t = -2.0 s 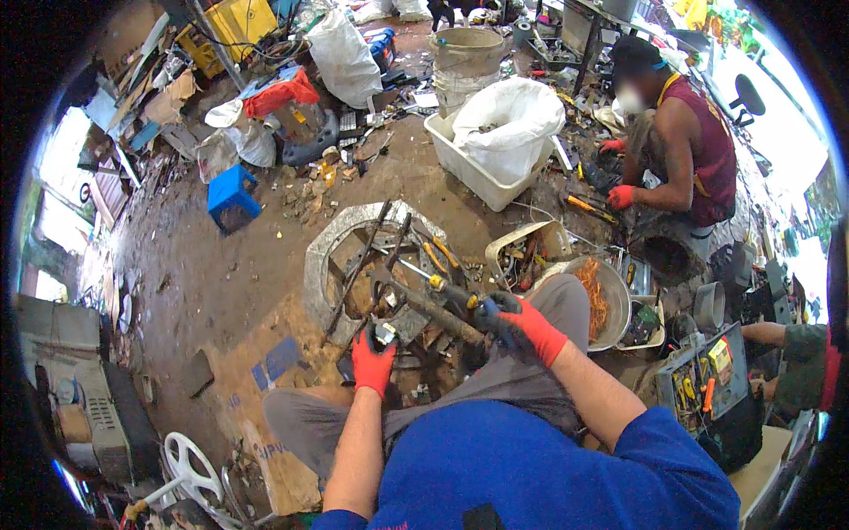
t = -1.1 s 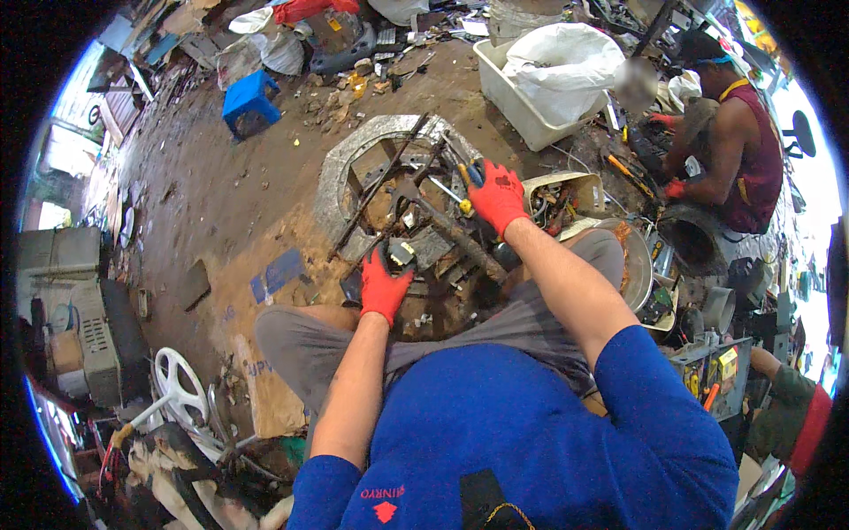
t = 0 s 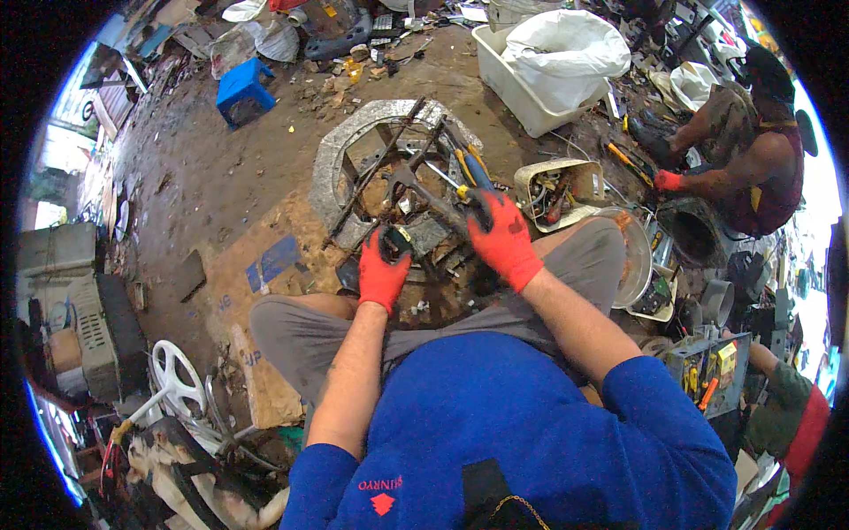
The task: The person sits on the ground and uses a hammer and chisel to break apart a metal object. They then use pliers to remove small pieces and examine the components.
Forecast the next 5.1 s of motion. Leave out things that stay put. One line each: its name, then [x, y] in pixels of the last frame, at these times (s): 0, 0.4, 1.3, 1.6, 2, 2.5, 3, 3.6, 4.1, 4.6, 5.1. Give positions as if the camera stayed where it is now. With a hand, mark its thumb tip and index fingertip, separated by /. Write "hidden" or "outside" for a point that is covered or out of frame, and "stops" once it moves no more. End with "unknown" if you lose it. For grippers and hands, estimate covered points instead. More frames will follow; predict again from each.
small transformer with yellow-green tape: [397, 240] [388, 236] [410, 255] [399, 236] [387, 234] [391, 235] [383, 232] [390, 240] [381, 261] [396, 254] [401, 245]
long-bladed knife: hidden hidden hidden hidden hidden hidden hidden hidden hidden [595, 198] [640, 180]
left hand: [408, 255]/[380, 227] [394, 261]/[378, 224] [411, 277]/[391, 241] [403, 254]/[387, 222] [394, 247]/[378, 217] [388, 245]/[376, 215] [386, 246]/[370, 216] [389, 262]/[371, 229] [388, 281]/[367, 251] [399, 275]/[376, 246] [396, 276]/[371, 243]
right hand: [471, 219]/[481, 190] [440, 268]/[438, 220] [434, 275]/[427, 250] [448, 282]/[446, 254] [508, 320]/[505, 287] [723, 407]/[726, 392] [700, 441]/[706, 428] [633, 195]/[628, 185] [610, 185]/[609, 186] [623, 206]/[629, 203] [665, 183]/[670, 181]

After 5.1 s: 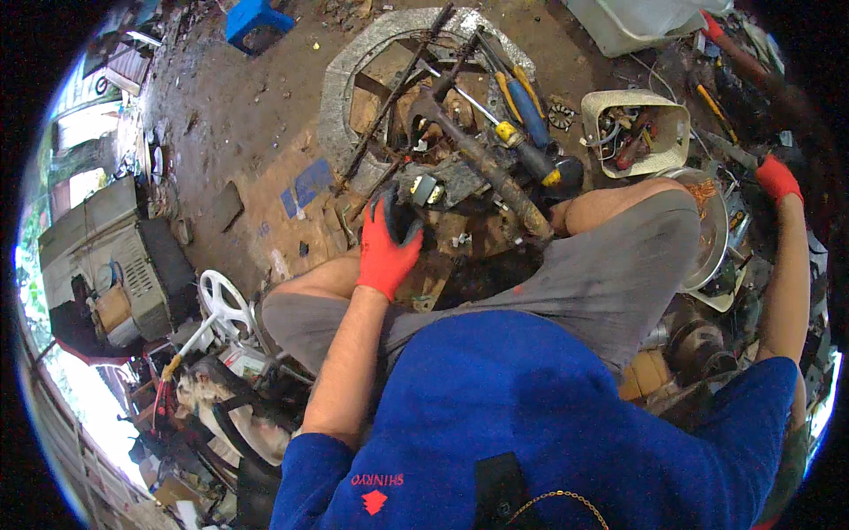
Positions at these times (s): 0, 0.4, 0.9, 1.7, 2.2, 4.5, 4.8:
small transformer with yellow-green tape: [426, 191] [428, 186] [439, 176] [424, 185] [394, 198] [361, 211] [366, 217]
rusty claw hammer: [480, 159] [480, 159] [480, 159] [476, 138] [410, 163] [466, 204] [427, 238]
long-bladed knife: [736, 152] [760, 139] [482, 51] [432, 78] stops
left hand: [419, 228]/[389, 190] [428, 224]/[403, 182] [451, 199]/[415, 162] [436, 206]/[402, 177] [412, 209]/[386, 181] [328, 198]/[355, 184] [330, 201]/[359, 187]
right hand: [762, 164]/[767, 162] [787, 197]/[780, 183] [534, 99]/[553, 63] [496, 180]/[502, 130] [457, 277]/[462, 187] [486, 294]/[498, 224] [474, 295]/[474, 240]

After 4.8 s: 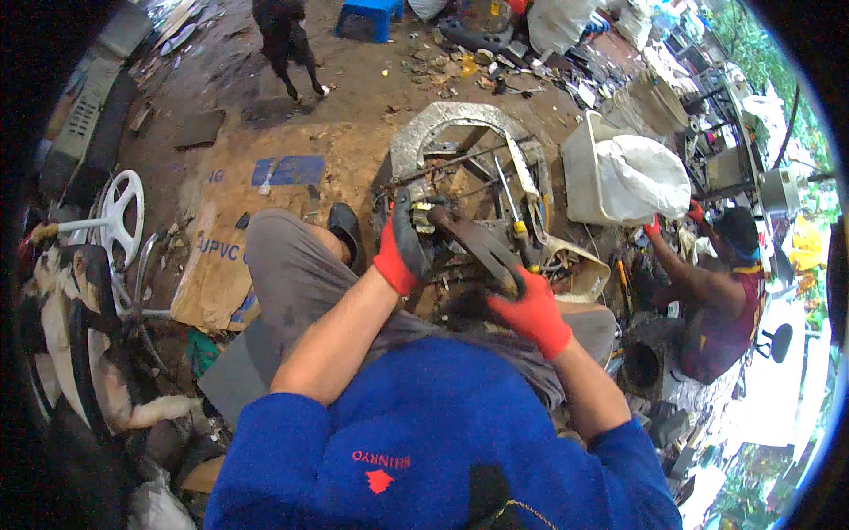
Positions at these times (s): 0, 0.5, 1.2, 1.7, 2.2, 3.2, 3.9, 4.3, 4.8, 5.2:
small transformer with yellow-green tape: [424, 215] [421, 211] [422, 205] [435, 210] [443, 211] [431, 223] [432, 218] [423, 222] [418, 226] [426, 229]
rusty claw hammer: [484, 252] [517, 261] [513, 252] [542, 236] [532, 250] [510, 297] [493, 258] [491, 255] [492, 283] [506, 259]
left hand: [403, 184]/[442, 192] [397, 182]/[433, 189] [400, 177]/[443, 179] [417, 194]/[434, 198] [424, 190]/[446, 190] [406, 182]/[434, 197] [413, 180]/[443, 197] [403, 184]/[432, 195] [407, 196]/[435, 202] [415, 201]/[435, 203]
right hand: [491, 307]/[503, 271] [489, 315]/[500, 276] [494, 310]/[498, 269] [507, 299]/[521, 264] [517, 304]/[526, 275] [495, 328]/[503, 300] [503, 314]/[512, 282] [499, 315]/[507, 286] [501, 321]/[512, 292] [510, 310]/[519, 280]

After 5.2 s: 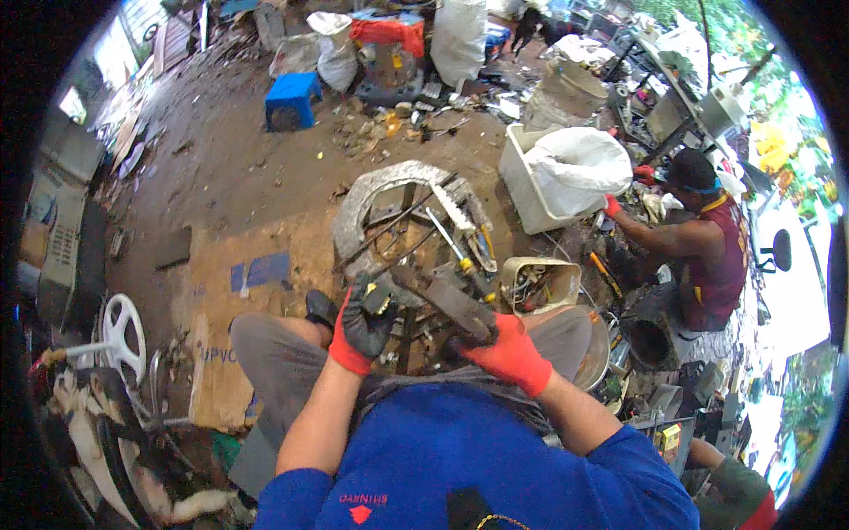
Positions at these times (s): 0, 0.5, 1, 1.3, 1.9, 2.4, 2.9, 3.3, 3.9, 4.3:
small transformer with yellow-green tape: [375, 298] [376, 295] [374, 295] [372, 296] [376, 298] [378, 299] [371, 305] [349, 303] [381, 294] [383, 298]
rusty claw hammer: [447, 303] [467, 334] [425, 327] [428, 332] [419, 349] [428, 323] [447, 335] [410, 344] [449, 317] [470, 346]
left hand: [359, 277]/[376, 274] [352, 268]/[377, 273] [355, 271]/[375, 274] [353, 274]/[375, 273] [348, 281]/[370, 284] [363, 278]/[388, 274] [361, 280]/[382, 275] [346, 288]/[364, 288] [360, 287]/[379, 282] [359, 278]/[382, 280]
right hand: [464, 347]/[465, 318] [458, 361]/[458, 340] [453, 359]/[452, 335] [452, 364]/[452, 337] [456, 365]/[455, 340] [461, 359]/[462, 338] [466, 366]/[466, 346] [459, 366]/[454, 335] [469, 353]/[469, 329] [472, 368]/[472, 342]

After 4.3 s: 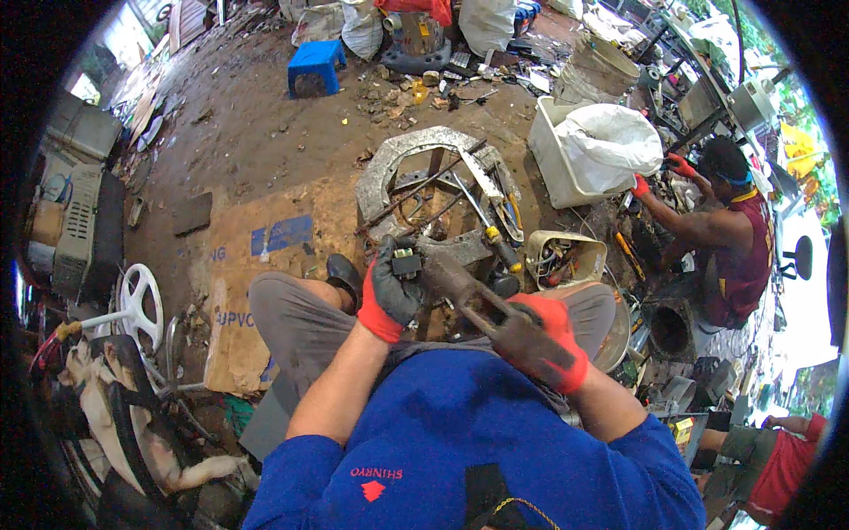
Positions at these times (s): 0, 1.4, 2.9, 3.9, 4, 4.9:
small transformer with yellow-green tape: [406, 262] [368, 267] [375, 261] [403, 259] stops
rusty claw hammer: [494, 315] [405, 310] [416, 316] [493, 302] [502, 315] [511, 288]
left hand: [382, 241]/[406, 243] [406, 289]/[402, 275] [406, 294]/[406, 277] [378, 238]/[403, 243] [379, 239]/[406, 244] [373, 236]/[403, 234]
right hand: [494, 338]/[496, 311] [467, 336]/[465, 295] [470, 339]/[471, 303] [493, 332]/[498, 312] [492, 337]/[498, 314] [508, 323]/[512, 309]

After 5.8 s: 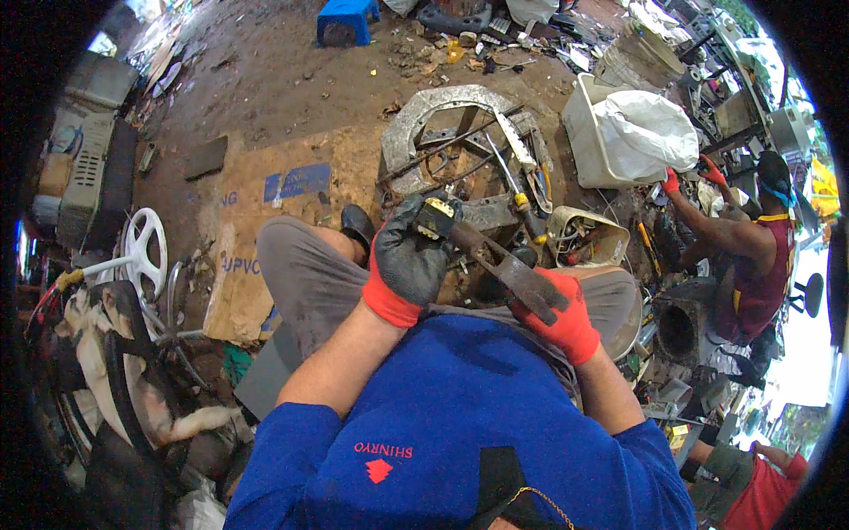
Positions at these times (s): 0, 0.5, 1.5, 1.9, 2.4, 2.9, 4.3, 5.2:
small transformer with yellow-green tape: [436, 217] [444, 220] [441, 209] [436, 208] [437, 218] [436, 218] [440, 262] [441, 251]
rusty claw hammer: [507, 270] [493, 264] [477, 270] [489, 269] [555, 242] [519, 218] [470, 220] [480, 211]
left hand: [407, 201]/[430, 191] [419, 201]/[443, 198] [413, 190]/[438, 186] [410, 189]/[438, 180] [410, 197]/[442, 175] [411, 230]/[434, 176] [422, 294]/[429, 199] [446, 283]/[436, 206]
right hand: [518, 305]/[522, 287] [514, 300]/[519, 282] [503, 300]/[510, 279] [509, 300]/[514, 280] [534, 285]/[545, 255] [519, 255]/[531, 236] [480, 253]/[493, 220] [468, 279]/[480, 227]

